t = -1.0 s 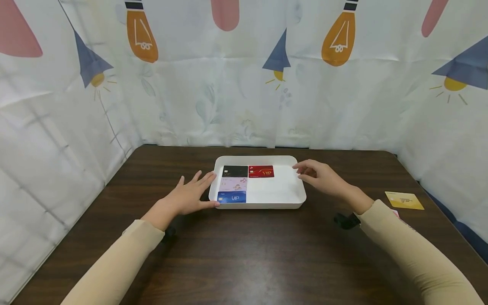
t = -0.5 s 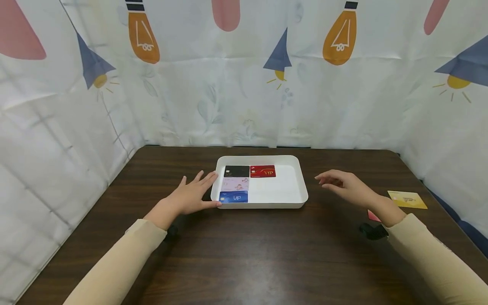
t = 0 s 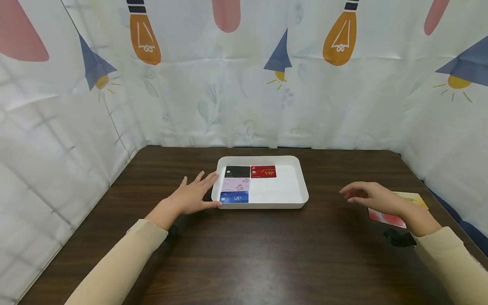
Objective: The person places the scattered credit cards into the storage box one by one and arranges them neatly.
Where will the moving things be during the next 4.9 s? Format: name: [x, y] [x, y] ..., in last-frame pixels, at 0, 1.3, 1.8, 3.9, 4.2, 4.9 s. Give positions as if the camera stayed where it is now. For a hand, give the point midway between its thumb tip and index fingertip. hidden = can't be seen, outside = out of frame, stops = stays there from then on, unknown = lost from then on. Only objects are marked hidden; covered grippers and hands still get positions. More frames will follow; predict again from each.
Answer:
pink card with red circles: [386, 218] [386, 215] [387, 215] [387, 214] [383, 206] [367, 188]
right hand: [340, 199] [393, 219] [396, 219] [400, 212] [396, 205] [382, 188]

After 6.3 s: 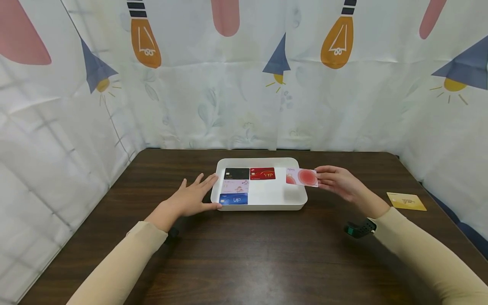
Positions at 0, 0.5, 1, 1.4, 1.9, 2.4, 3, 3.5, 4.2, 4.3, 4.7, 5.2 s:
pink card with red circles: [302, 177] [285, 180] [269, 180] [263, 182] [260, 185] stops
right hand: [311, 174] [292, 177] [277, 177] [269, 177] [265, 180] [268, 178] [264, 186] stops

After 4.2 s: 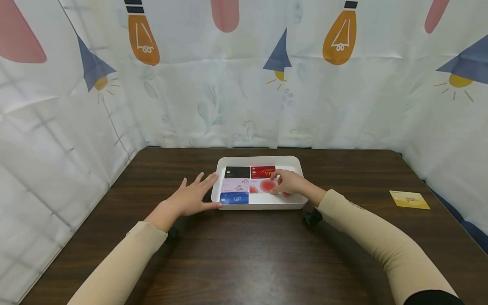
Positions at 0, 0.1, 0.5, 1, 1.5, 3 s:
right hand: [263, 188] [264, 188] [265, 186] [265, 186] [267, 183] [358, 162]

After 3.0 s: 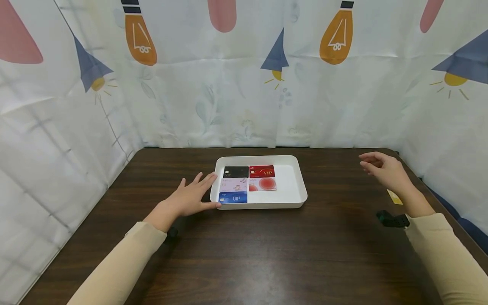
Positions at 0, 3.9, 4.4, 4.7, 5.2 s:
gold VIP card: [396, 197] hidden hidden [367, 174] [345, 173]

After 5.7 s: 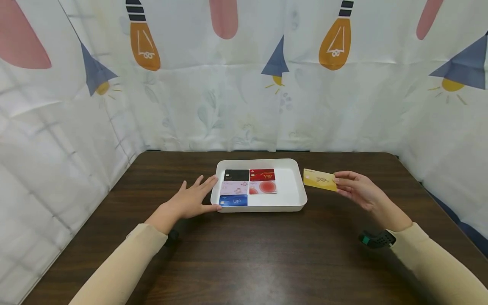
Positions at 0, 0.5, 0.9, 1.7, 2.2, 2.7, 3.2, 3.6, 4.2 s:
gold VIP card: [320, 180] [297, 183] [284, 183] [265, 188] [263, 198] stops
right hand: [330, 179] [305, 180] [290, 178] [268, 186] [264, 196] [265, 201] stops

